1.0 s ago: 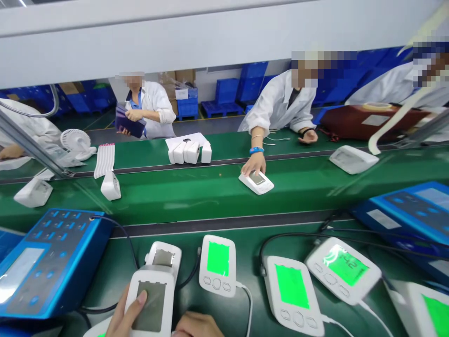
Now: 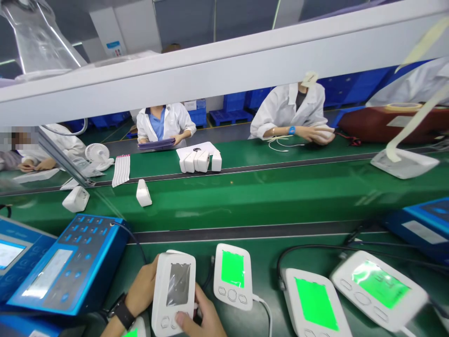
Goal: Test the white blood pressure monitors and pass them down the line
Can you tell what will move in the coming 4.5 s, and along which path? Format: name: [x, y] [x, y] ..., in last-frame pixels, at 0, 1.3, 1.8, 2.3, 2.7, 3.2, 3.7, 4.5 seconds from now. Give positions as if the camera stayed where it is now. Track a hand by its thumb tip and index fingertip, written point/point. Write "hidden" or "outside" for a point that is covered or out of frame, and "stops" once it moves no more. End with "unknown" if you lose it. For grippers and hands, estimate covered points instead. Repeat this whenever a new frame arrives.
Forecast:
white blood pressure monitor: [173, 293] [168, 300] [173, 306] [178, 299] [174, 302] [184, 268] stops
white blood pressure monitor: hidden [172, 253] [215, 195] [227, 204] stops
white blood pressure monitor: [144, 194] [144, 194] [144, 194] [184, 194] [187, 197] outside outside outside
left hand: [172, 264]/[170, 270] [162, 245]/[164, 251] [212, 190]/[208, 185] [193, 185]/[191, 181] [188, 196]/[183, 187] outside outside outside
right hand: [176, 313]/[177, 280] [173, 326]/[181, 279] [175, 330]/[180, 284] [181, 315]/[187, 279] [182, 318]/[188, 280] [182, 319]/[188, 285] outside outside

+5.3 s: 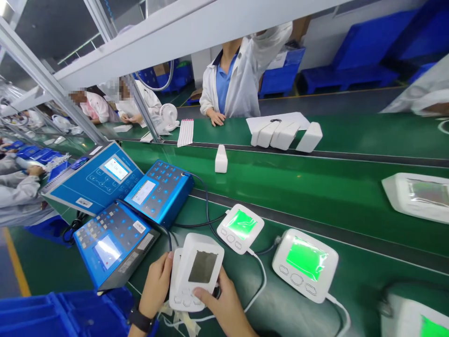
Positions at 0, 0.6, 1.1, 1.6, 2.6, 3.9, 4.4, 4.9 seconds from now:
white blood pressure monitor: [199, 271] [192, 280] [198, 273] [199, 260] [200, 252] hidden hidden hidden
white blood pressure monitor: [175, 271] [176, 270] [176, 269] [168, 250] hidden hidden hidden hidden
white blood pressure monitor: [221, 159] [221, 159] [221, 159] [221, 159] [297, 170] hidden hidden hidden
left hand: [177, 251]/[171, 271] [172, 255]/[175, 272] [190, 270]/[177, 255] [160, 262]/[134, 226] [280, 169]/[293, 164] unknown
right hand: [195, 287]/[200, 261] [193, 298]/[198, 261] [197, 285]/[195, 268] [200, 280]/[209, 241] [201, 272]/[210, 233] unknown

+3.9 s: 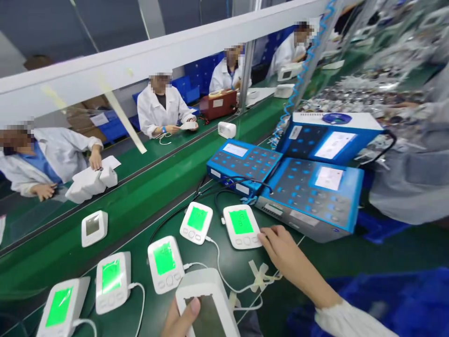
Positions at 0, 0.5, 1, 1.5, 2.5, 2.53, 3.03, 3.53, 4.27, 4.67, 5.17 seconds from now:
white blood pressure monitor: [94, 227] [94, 227] [94, 227] [94, 227] [94, 227] [94, 227] [94, 227] [94, 227] [163, 184] [162, 199] [190, 240]
white blood pressure monitor: [206, 307] [218, 242] [230, 238] [250, 237] [253, 235] [254, 236] [266, 238] [259, 232] [251, 225] stops
white blood pressure monitor: [241, 226] [241, 226] [241, 226] [241, 226] [241, 226] [241, 226] [236, 218] [158, 201] [148, 174] stops
left hand: [191, 294]/[191, 277] [206, 229]/[202, 226] [221, 222]/[217, 224] [231, 222]/[228, 216] [231, 217]/[230, 214] [231, 217]/[230, 214] [243, 231]/[231, 208] [155, 218]/[151, 194] [166, 178]/[163, 181] [162, 194]/[165, 192] [183, 224]/[185, 220]
right hand: [263, 233]/[259, 234] [249, 232]/[263, 254] [250, 256]/[254, 266] [251, 247]/[247, 236] [252, 243]/[247, 233] [251, 243]/[247, 234] [268, 249]/[257, 240] unknown

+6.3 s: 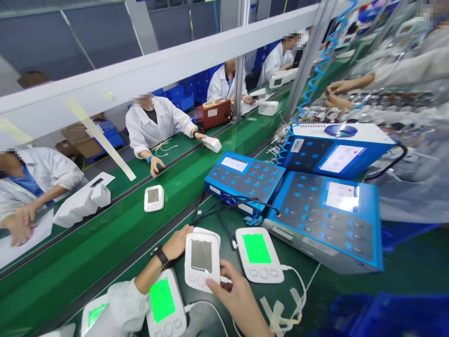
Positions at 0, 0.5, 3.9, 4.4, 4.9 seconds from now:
white blood pressure monitor: [202, 261] [208, 263] [200, 252] stops
right hand: [208, 278]/[210, 265] [215, 279]/[216, 253] [215, 288]/[210, 268] [210, 287]/[198, 271] outside/[150, 334]

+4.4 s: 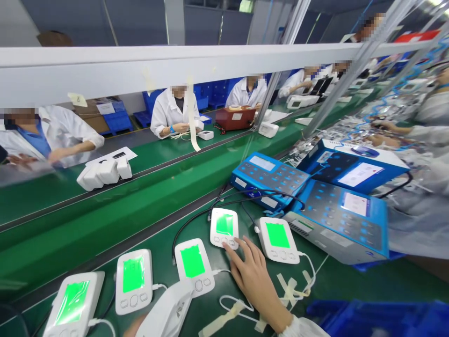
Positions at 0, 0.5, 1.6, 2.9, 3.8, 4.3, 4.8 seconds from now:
white blood pressure monitor: hidden [189, 321] [164, 291] [199, 260] [197, 256] [193, 257] [193, 257]
white blood pressure monitor: [194, 265] [194, 265] [194, 265] [169, 333] [190, 322] outside outside
right hand: [235, 258]/[224, 243] [201, 311]/[188, 283] [216, 283]/[214, 288] [202, 273]/[208, 244] [201, 267]/[209, 244] [147, 293]/[151, 294] [144, 294]/[157, 301]

